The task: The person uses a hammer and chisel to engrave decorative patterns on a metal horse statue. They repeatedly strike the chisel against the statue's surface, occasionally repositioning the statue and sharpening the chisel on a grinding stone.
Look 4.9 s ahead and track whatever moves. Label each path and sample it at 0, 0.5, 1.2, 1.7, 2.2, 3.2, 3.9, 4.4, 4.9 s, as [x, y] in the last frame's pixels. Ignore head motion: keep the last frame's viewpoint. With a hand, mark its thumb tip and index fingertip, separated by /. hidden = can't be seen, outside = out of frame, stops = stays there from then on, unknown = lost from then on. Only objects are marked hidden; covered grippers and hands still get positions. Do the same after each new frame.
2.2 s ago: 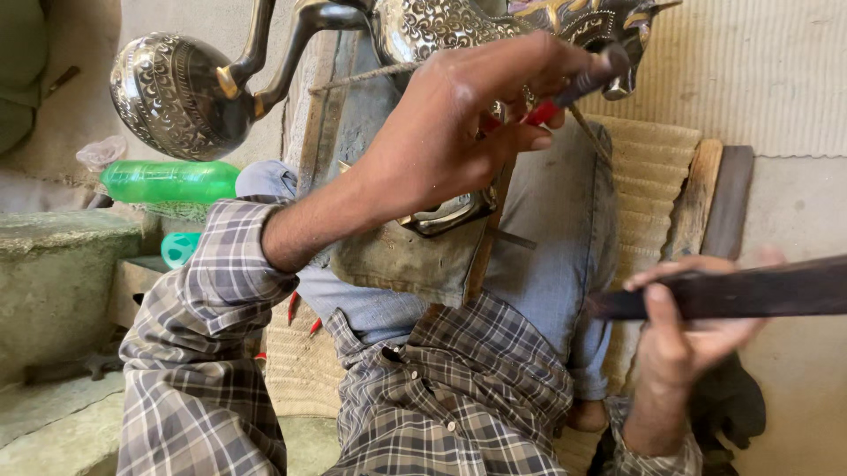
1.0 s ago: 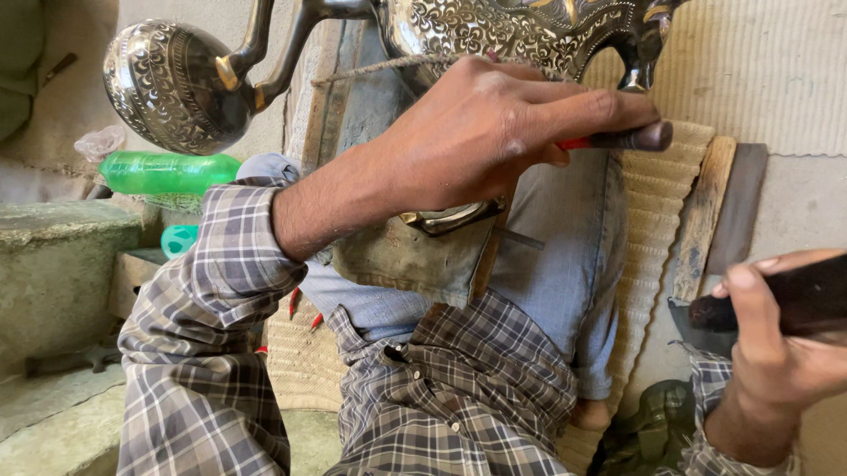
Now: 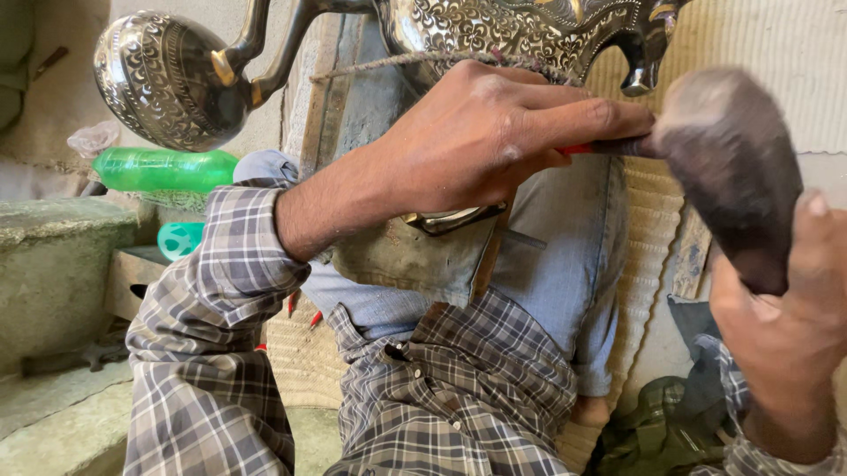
steel chisel with red grip: [596, 147] [600, 150] [596, 157] [598, 152] [591, 152] [554, 152] [543, 172] [539, 171] [544, 161]
dark wooden mallet stick: [735, 172] [754, 186] [744, 180] [818, 177] [822, 205] [714, 159] [788, 181] [670, 183] [721, 168]
left hand: [558, 146]/[647, 111] [546, 142]/[637, 122] [547, 140]/[657, 125] [537, 145]/[632, 119] [544, 154]/[636, 125] [522, 171]/[568, 120] [511, 180]/[558, 148] [517, 178]/[563, 146] [518, 178]/[563, 131]
right hand: [733, 255]/[792, 212] [733, 253]/[754, 249] [768, 257]/[817, 210] [743, 250]/[745, 233] [752, 242]/[766, 224] [712, 245]/[795, 154] [730, 249]/[747, 186] [728, 247]/[735, 197] [720, 254]/[806, 161]

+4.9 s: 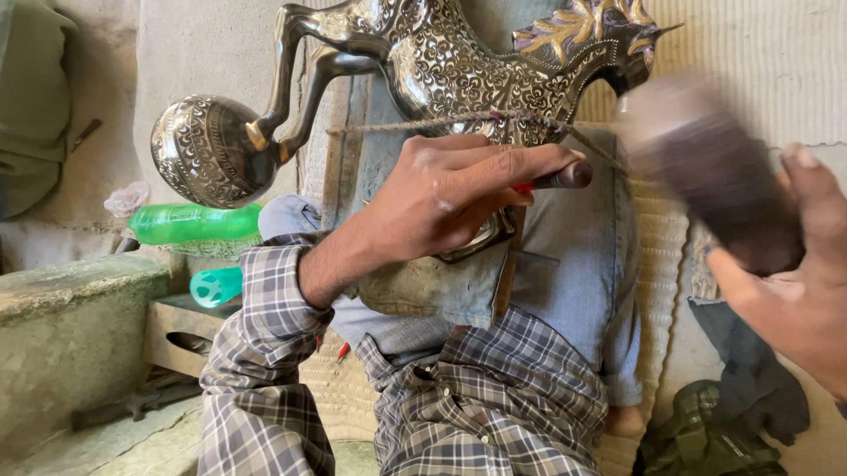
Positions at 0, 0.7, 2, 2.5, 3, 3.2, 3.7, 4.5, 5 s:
steel chisel with red grip: [543, 181] [538, 189] [505, 204] [497, 218] [492, 226] [485, 229] [482, 230] [477, 232] [477, 242]
dark wooden mallet stick: [715, 172] [760, 173] [675, 163] [682, 183] [637, 199] [613, 215] [587, 216] [633, 199] [631, 200]
left hand: [520, 199]/[557, 153] [516, 205]/[552, 161] [471, 211]/[507, 178] [479, 213]/[503, 193] [469, 222]/[483, 199] [462, 220]/[480, 204] [473, 222]/[483, 191] [464, 235]/[472, 216] [463, 240]/[478, 216]
right hand: [727, 254]/[794, 160] [731, 234]/[749, 201] [705, 248]/[735, 149] [702, 246]/[727, 169] [695, 258]/[686, 179] [708, 263]/[672, 185] [699, 252]/[652, 179] [713, 263]/[655, 190] [704, 251]/[713, 166]

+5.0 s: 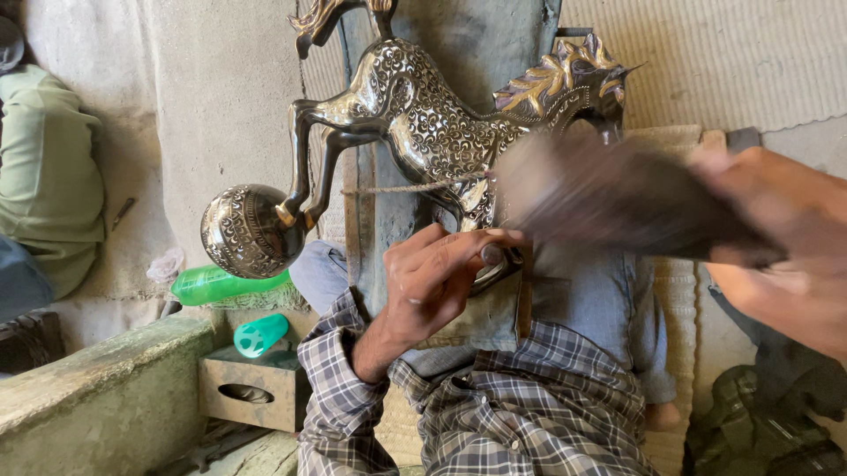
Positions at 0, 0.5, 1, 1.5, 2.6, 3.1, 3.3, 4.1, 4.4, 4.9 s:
steel chisel with red grip: [488, 257] [470, 263] [451, 269] [483, 251] [478, 264] [480, 267] [478, 261] [479, 251] [474, 262] [480, 262]
dark wooden mallet stick: [629, 196] [582, 236] [582, 220] [611, 173] [568, 219] [574, 224] [612, 192] [595, 187] [618, 155] [626, 163]
left hand: [475, 255]/[484, 233] [480, 256]/[483, 229] [482, 262]/[486, 242] [479, 266]/[485, 236] [482, 263]/[476, 248] [479, 270]/[479, 262] [481, 269]/[480, 240] [479, 270]/[475, 231] [482, 271]/[480, 243] [484, 271]/[486, 248]
right hand: [713, 233]/[697, 156] [718, 250]/[626, 191] [716, 242]/[623, 178] [706, 233]/[647, 148] [702, 234]/[605, 179] [702, 242]/[617, 181] [694, 229]/[677, 130] [676, 240]/[639, 157] [702, 228]/[677, 121] [682, 236]/[664, 146]

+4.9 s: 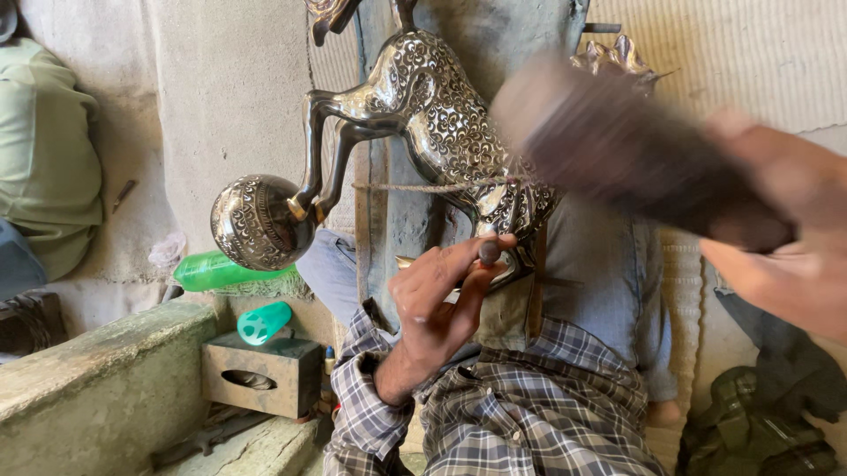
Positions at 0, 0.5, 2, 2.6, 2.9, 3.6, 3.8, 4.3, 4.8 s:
steel chisel with red grip: [487, 255] [488, 248] [507, 241] [513, 247] [524, 249] [418, 239] [424, 229] [436, 184] [455, 150]
dark wooden mallet stick: [642, 156] [618, 166] [640, 182] [781, 121] [755, 130] [721, 228] [692, 266] [669, 275] [669, 275]
grey rectangular sharpening stone: [763, 140] [763, 140] [763, 140] [763, 140] [763, 140] [763, 140] [763, 140] [763, 140] [776, 156]
left hand: [491, 264]/[494, 241] [492, 262]/[490, 226] [500, 263]/[507, 219] [511, 265]/[513, 229] [519, 266]/[525, 237] [441, 248]/[392, 213] [454, 234]/[404, 207] [465, 184]/[418, 163] [478, 154]/[451, 119]
right hand: [695, 232]/[684, 140] [702, 232]/[669, 140] [725, 234]/[688, 148] [740, 233]/[712, 143] [717, 224]/[702, 136] [694, 256]/[755, 201] [674, 273]/[726, 229] [662, 82]/[671, 31] [751, 75]/[795, 19]

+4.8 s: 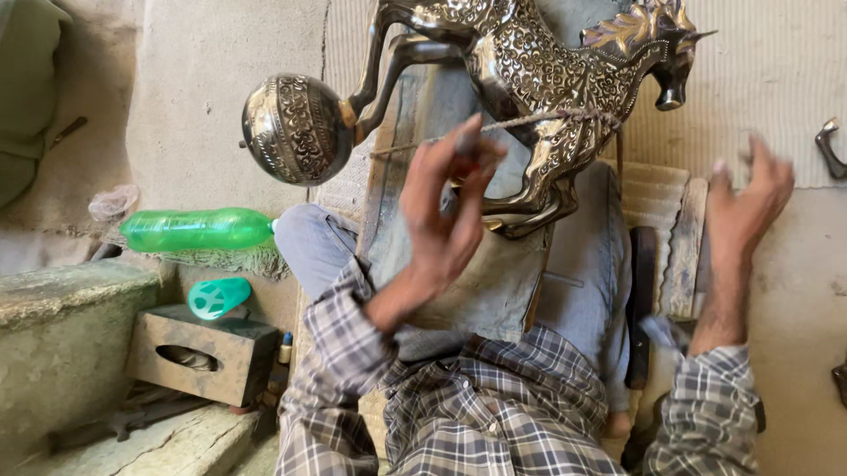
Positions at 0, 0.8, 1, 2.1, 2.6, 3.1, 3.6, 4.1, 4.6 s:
steel chisel with red grip: [466, 152] [581, 403] [593, 416] hidden hidden hidden [564, 387] [624, 348] [665, 352]
grey rectangular sharpening stone: [725, 236] [730, 234] [735, 236] [524, 290] [481, 242] [481, 242] [481, 242] [481, 242] [518, 264]
left hand: [484, 161]/[471, 120] [589, 418]/[601, 402] [593, 429]/[607, 416] [611, 459]/[672, 468] [602, 440]/[652, 444] [624, 425]/[672, 423] [544, 386]/[548, 361] [479, 289]/[467, 258] [478, 285]/[482, 214]
right hand: [709, 145]/[748, 107] [691, 237]/[753, 217] [723, 227]/[780, 219] [565, 354]/[611, 300] [728, 431]/[746, 415] unknown

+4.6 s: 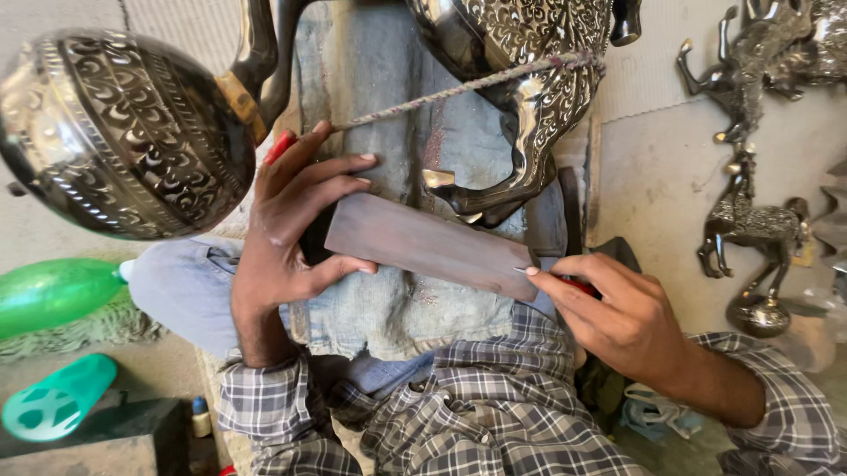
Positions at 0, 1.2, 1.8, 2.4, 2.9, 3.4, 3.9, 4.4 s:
steel chisel with red grip: [566, 283] [506, 250] [556, 274] [469, 237] [529, 273] [534, 276] [472, 245] [435, 227]
grey rectangular sharpening stone: [430, 246] [425, 242] [432, 243] [420, 235] [429, 242] [431, 243] [413, 238] [388, 230]
left hand: [381, 271]/[365, 189] [386, 270]/[385, 181] [388, 265]/[387, 177] [386, 267]/[384, 180] [380, 268]/[379, 183] [376, 266]/[374, 182] [371, 260]/[370, 177] [369, 260]/[366, 177]
right hand: [560, 294]/[536, 271] [555, 286]/[534, 267] [568, 281]/[543, 260] [529, 273]/[507, 253] [543, 285]/[524, 266] [541, 286]/[524, 265] [516, 273]/[498, 256] [504, 264]/[483, 248]

